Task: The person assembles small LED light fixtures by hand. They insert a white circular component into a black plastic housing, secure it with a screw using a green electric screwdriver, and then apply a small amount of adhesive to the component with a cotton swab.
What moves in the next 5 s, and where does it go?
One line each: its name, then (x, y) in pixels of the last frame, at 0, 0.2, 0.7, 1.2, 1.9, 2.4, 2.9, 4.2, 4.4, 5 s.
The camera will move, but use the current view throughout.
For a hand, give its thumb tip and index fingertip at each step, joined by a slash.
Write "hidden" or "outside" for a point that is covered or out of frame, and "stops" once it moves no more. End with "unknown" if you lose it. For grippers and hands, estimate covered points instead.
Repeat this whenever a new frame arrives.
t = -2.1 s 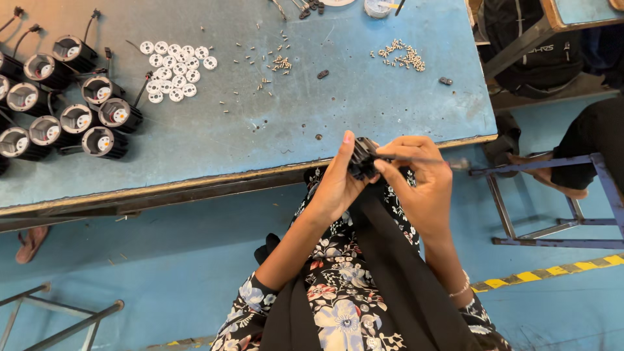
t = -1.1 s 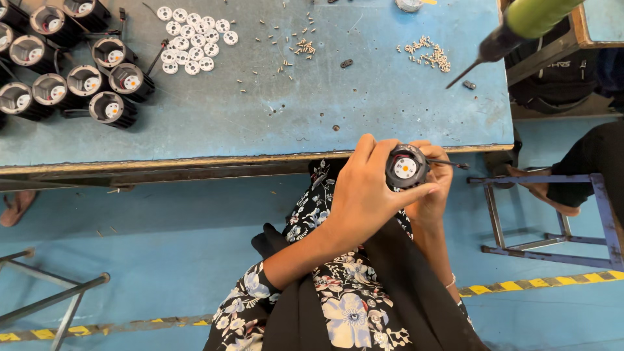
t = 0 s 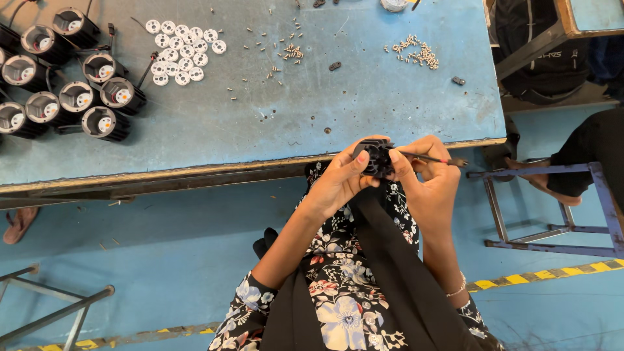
black finned LED housing with cable: (373, 158) (373, 153) (371, 149) (366, 143) (342, 118) (339, 114) (340, 113) (336, 114) (336, 117) (345, 113)
left hand: (363, 150)/(386, 141) (379, 163)/(379, 137) (362, 143)/(376, 133) (344, 138)/(368, 139) (347, 127)/(335, 95) (343, 129)/(348, 101) (346, 127)/(342, 95) (347, 128)/(338, 95) (346, 128)/(342, 102) (347, 112)/(345, 104)
right hand: (395, 154)/(399, 156) (395, 159)/(401, 154) (381, 166)/(388, 161) (365, 163)/(367, 154) (351, 135)/(348, 131) (359, 142)/(348, 132) (322, 4)/outside (351, 115)/(348, 109) (351, 116)/(349, 110) (368, 98)/(363, 93)

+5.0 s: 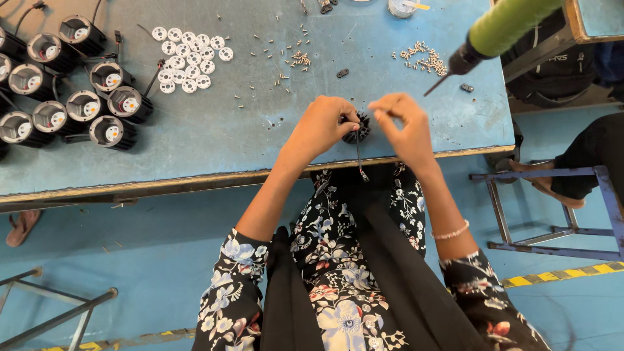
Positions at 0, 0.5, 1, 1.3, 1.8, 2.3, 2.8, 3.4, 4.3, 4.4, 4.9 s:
green electric screwdriver: (502, 27) (502, 27) (502, 27) outside outside (530, 20) (546, 25) (497, 11) (486, 15) (486, 15) (458, 22)
right hand: (379, 113)/(374, 108) (396, 56)/(399, 56) (430, 44)/(426, 36) (416, 27)/(412, 25) (390, 56)/(387, 54) (429, 105)/(427, 99) (446, 113)/(446, 104) (424, 99)/(430, 92) (465, 88)/(471, 27) (503, 32)/(518, 13) outside

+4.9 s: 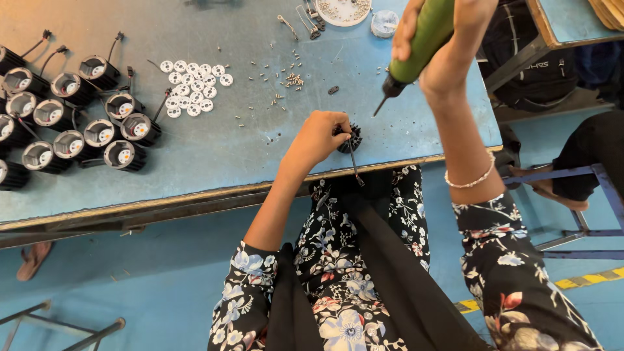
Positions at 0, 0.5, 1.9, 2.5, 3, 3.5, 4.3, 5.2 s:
green electric screwdriver: (424, 39) (398, 51) (385, 54) (463, 45) (519, 42) (529, 31) (498, 46) (407, 61)
left hand: (346, 137)/(345, 132) (346, 138)/(345, 132) (348, 137)/(346, 133) (354, 89)/(352, 87) (376, 73)/(372, 70) (376, 61)/(371, 58) (365, 163)/(361, 154) (328, 147)/(345, 129)
right hand: outside/(426, 18) (430, 26)/(388, 33) (399, 33)/(371, 48) (531, 14)/(457, 42) (552, 36)/(498, 39) (544, 35)/(494, 43) (569, 52)/(452, 45) (445, 43)/(400, 39)

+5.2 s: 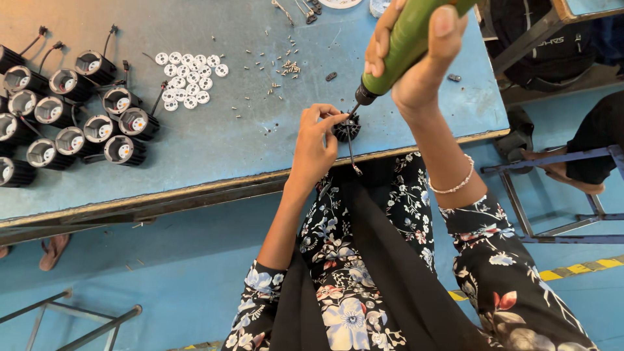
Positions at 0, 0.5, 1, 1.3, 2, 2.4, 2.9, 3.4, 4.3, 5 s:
green electric screwdriver: (408, 41) (396, 41) (386, 44) (383, 44) (374, 44) (371, 45) (370, 44) (393, 45) (392, 43) (381, 44)
left hand: (328, 135)/(346, 116) (328, 141)/(343, 119) (353, 142)/(341, 118) (352, 142)/(340, 117) (352, 143)/(334, 97) (349, 143)/(332, 100) (350, 143)/(330, 102) (349, 142)/(331, 105) stops
right hand: (448, 19)/(400, 16) (426, 19)/(384, 20) (413, 14)/(375, 25) (410, 13)/(373, 25) (394, 21)/(363, 32) (390, 20)/(361, 36) (400, 13)/(363, 24) (432, 4)/(388, 41) (434, 26)/(371, 43) (434, 15)/(366, 38)

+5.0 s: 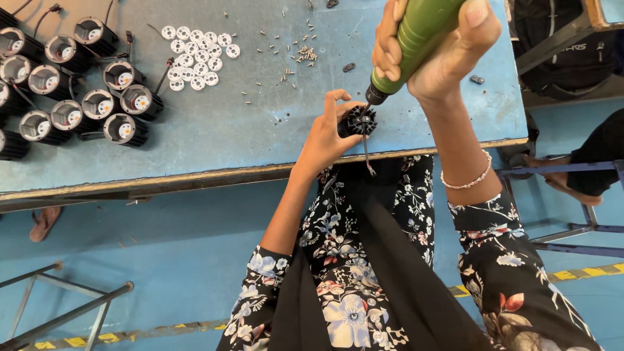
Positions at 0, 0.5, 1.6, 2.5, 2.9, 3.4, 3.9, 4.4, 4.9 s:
green electric screwdriver: (419, 37) (418, 38) (422, 37) (446, 34) (444, 38) (441, 35) (446, 31) (444, 34) (450, 32)
right hand: (487, 11)/(401, 29) (473, 12)/(399, 31) (500, 20)/(394, 51) (533, 16)/(420, 27) (529, 18)/(421, 28) (523, 21)/(420, 29) (533, 23)/(425, 29) (528, 23)/(421, 34) (532, 28)/(426, 33)

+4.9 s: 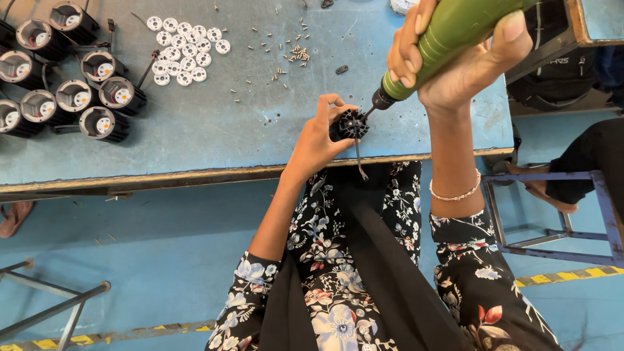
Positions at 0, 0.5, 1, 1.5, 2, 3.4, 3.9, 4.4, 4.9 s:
black finned LED housing with cable: (349, 126) (349, 126) (351, 125) (270, 136) (18, 184) outside stops
green electric screwdriver: (449, 37) (447, 42) (429, 44) (502, 69) stops
left hand: (355, 140)/(338, 105) (356, 141)/(339, 106) (357, 138)/(339, 102) (248, 114)/(273, 107) outside/(28, 178) (269, 156)/(266, 164) (290, 146)/(284, 159) (286, 144)/(280, 144) (281, 145)/(278, 145)
right hand: (530, 38)/(422, 37) (507, 38)/(420, 36) (486, 42)/(398, 45) (547, 44)/(503, 24) (403, 108)/(403, 108) (399, 115)/(398, 117) (392, 120)/(390, 122) stops

